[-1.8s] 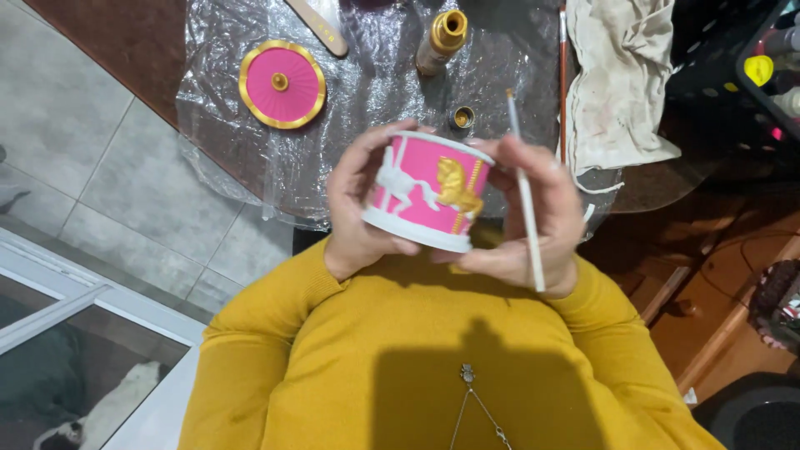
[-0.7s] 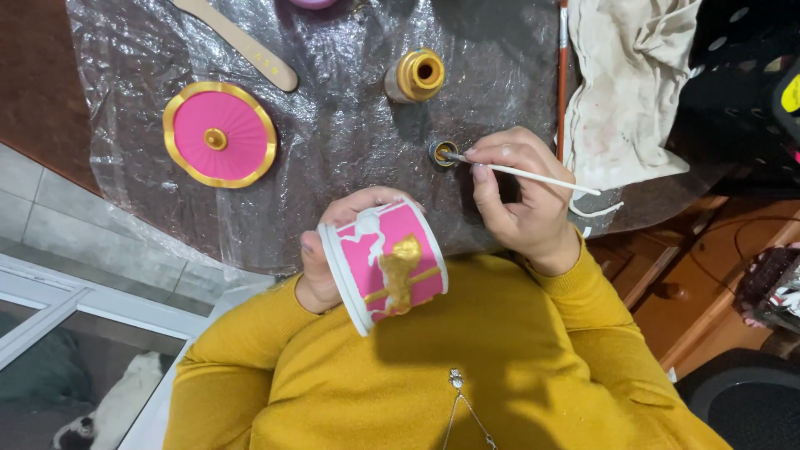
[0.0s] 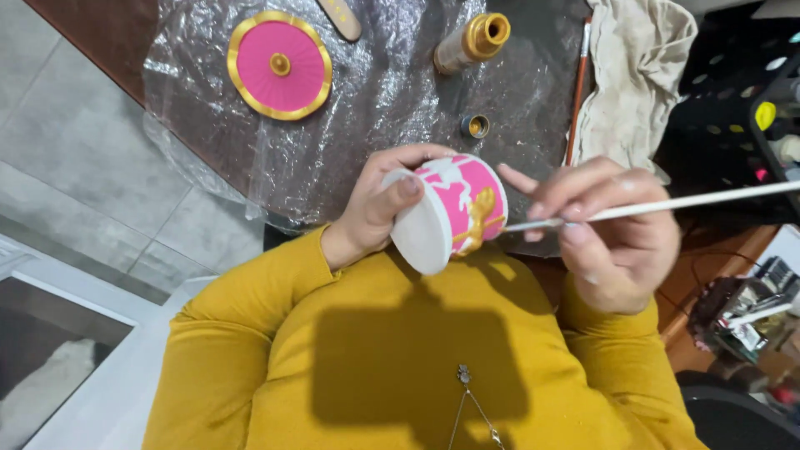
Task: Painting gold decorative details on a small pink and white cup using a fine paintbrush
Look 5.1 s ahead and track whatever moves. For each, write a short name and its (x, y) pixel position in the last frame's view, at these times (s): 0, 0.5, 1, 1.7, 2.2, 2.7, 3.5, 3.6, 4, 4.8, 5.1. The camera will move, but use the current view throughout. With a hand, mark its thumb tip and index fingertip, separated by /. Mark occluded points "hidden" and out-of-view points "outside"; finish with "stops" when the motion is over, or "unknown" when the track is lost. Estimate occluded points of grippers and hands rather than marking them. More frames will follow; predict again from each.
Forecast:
pink and white carousel cup: (450, 212) (451, 224) (454, 225) (464, 235) (473, 236) (470, 236) (472, 236) (472, 235) (471, 235) stops
white-handled fine paintbrush: (652, 207) (680, 259) (681, 269) (703, 273) (718, 281) (718, 287) (704, 292) (706, 288) (702, 282) (686, 287) (687, 292)
left hand: (420, 183)/(456, 161) (442, 209)/(454, 164) (448, 208)/(452, 164) (452, 215)/(461, 172) (464, 227)/(468, 169) (464, 225)/(466, 170) (465, 224)/(468, 168) (465, 222)/(470, 167) (462, 224)/(469, 167) (463, 234)/(462, 167) (461, 236)/(460, 169)
right hand: (570, 223)/(573, 218) (574, 255)/(580, 244) (574, 257)/(583, 250) (589, 266)/(596, 258) (597, 271)/(605, 263) (593, 279)/(598, 265) (588, 281)/(582, 273) (590, 276)/(595, 267) (590, 268)/(591, 263) (589, 284)/(576, 269) (592, 282)/(583, 265)

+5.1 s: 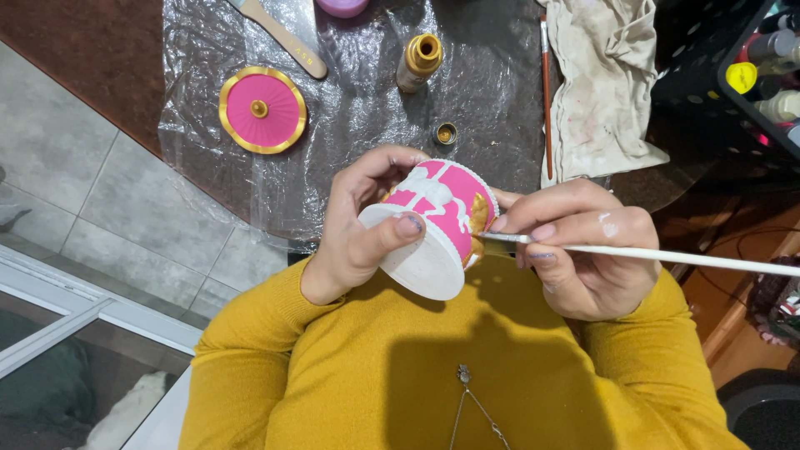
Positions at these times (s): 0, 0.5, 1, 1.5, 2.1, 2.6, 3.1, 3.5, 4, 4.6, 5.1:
pink and white carousel cup: (430, 228) (432, 228) (390, 221) (394, 223) (408, 231) stops
white-handled fine paintbrush: (642, 252) (642, 253) (515, 132) (501, 142) (589, 192) (590, 207) (588, 208) (592, 207) (594, 206) (592, 213) (591, 213)
left hand: (416, 224)/(421, 164) (420, 222)/(424, 163) (352, 204)/(387, 169) (360, 207)/(394, 172) (399, 230)/(399, 176) (409, 235)/(402, 180) (417, 242)/(402, 182) (418, 244)/(403, 181) (422, 245)/(405, 183) (428, 248)/(405, 184) (430, 251)/(408, 184)
right hand: (547, 254)/(537, 238) (545, 255)/(535, 243) (471, 135)/(479, 131) (459, 142)/(467, 136) (507, 215)/(501, 212) (504, 226)/(495, 221) (497, 230)/(498, 221) (499, 232)/(497, 221) (500, 231)/(499, 220) (497, 236)/(491, 236) (498, 238)/(491, 234)

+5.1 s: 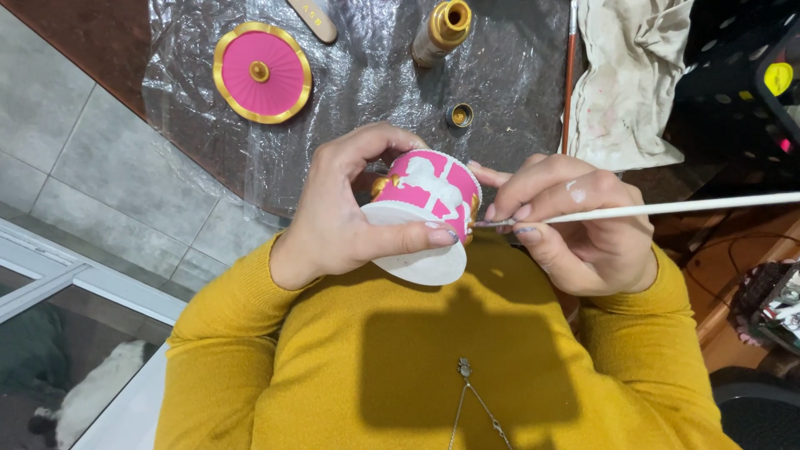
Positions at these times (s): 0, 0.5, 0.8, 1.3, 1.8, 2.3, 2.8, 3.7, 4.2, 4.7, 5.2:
white-handled fine paintbrush: (640, 210) (639, 218) (637, 223) (635, 226) (635, 225) (631, 292) (622, 293) (629, 302) (609, 305) (600, 316) (585, 321)
left hand: (450, 238)/(426, 161) (446, 233)/(426, 163) (441, 227)/(425, 159) (437, 224)/(425, 162) (439, 224)/(427, 158) (440, 223)/(426, 163) (441, 221)/(427, 166) (413, 284)/(423, 154) (416, 281)/(418, 150) (415, 277)/(415, 150) (414, 274)/(412, 148)
right hand: (529, 229)/(519, 224) (526, 233)/(521, 227) (524, 234)/(515, 232) (524, 234)/(514, 235) (533, 236)/(517, 241) (536, 267)/(537, 255) (531, 265)/(535, 252) (581, 290)/(556, 277) (551, 287)/(542, 275) (543, 296)/(537, 283) (528, 299)/(530, 285)

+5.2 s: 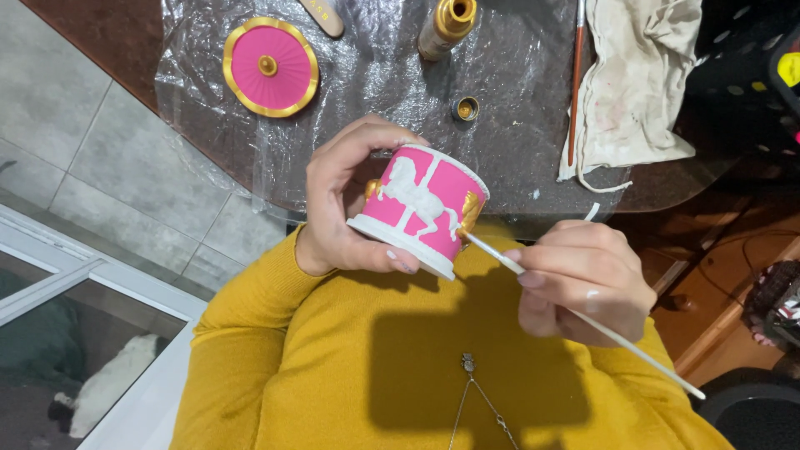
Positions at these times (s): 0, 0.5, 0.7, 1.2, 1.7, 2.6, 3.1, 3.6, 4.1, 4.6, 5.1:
pink and white carousel cup: (420, 210) (420, 215) (420, 222) (419, 223) (416, 224) (414, 230) (417, 237) (425, 237) stops
white-handled fine paintbrush: (582, 314) (650, 272) (628, 270) (618, 271) (622, 262) (589, 291) (649, 256) (643, 255) (618, 290) stops
left hand: (414, 265)/(414, 144) (409, 278)/(409, 148) (405, 290)/(410, 154) (405, 288)/(413, 156) (400, 288)/(407, 157) (399, 299)/(403, 162) (428, 321)/(401, 175) (450, 324)/(407, 189) (453, 321)/(413, 192) stops
right hand: (527, 292)/(528, 279) (586, 249)/(586, 249) (573, 257)/(597, 250) (564, 262)/(576, 251) (567, 246)/(571, 241) (546, 276)/(548, 260) (608, 252)/(602, 233) (563, 250)/(557, 243) (548, 262)/(553, 254) stops

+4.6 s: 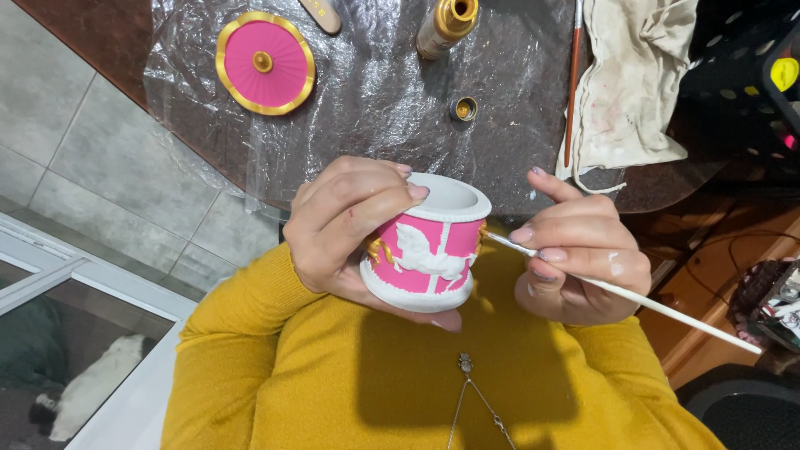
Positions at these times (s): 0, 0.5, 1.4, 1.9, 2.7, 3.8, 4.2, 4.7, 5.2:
white-handled fine paintbrush: (621, 292) (620, 292) (622, 294) (621, 295) (654, 243) (642, 251) stops
left hand: (455, 328)/(416, 195) (455, 328)/(413, 195) (455, 332)/(412, 195) (456, 332)/(414, 196) (445, 325)/(422, 175) (447, 330)/(423, 182) stops
right hand: (549, 266)/(554, 253) (549, 264)/(554, 256) (552, 270)/(557, 257) (550, 267)/(555, 258) (573, 248)/(559, 241) (547, 244)/(538, 249) stops

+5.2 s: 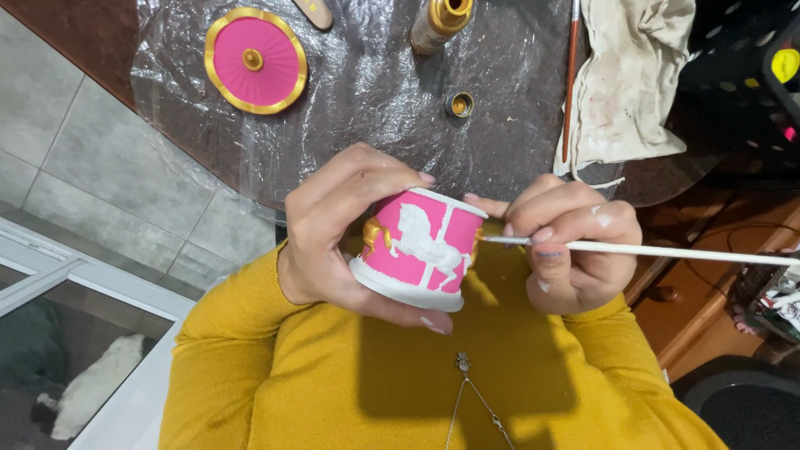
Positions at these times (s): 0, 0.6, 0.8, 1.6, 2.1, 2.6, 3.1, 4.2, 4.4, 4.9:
pink and white carousel cup: (418, 249) (419, 245) (419, 246) (422, 248) (403, 256) (432, 247) (415, 183) (407, 180) stops
white-handled fine paintbrush: (644, 250) (647, 261) (649, 275) (652, 273) (680, 271) (541, 247) (669, 126) (574, 252) (566, 252) (563, 249)
left hand: (439, 333)/(422, 180) (430, 333)/(420, 174) (407, 324)/(422, 177) (403, 330)/(423, 178) (316, 246)/(447, 194) (434, 340)/(398, 185) (446, 233)/(393, 195) (426, 228)/(420, 208) stops
right hand: (548, 245)/(539, 251) (555, 259)/(548, 258) (560, 266)/(555, 263) (552, 259)/(544, 261) (644, 277)/(637, 259) (474, 300)/(515, 209) (580, 118)/(558, 118) (508, 227)/(508, 234) (501, 228)/(501, 238) (496, 222)/(498, 232)

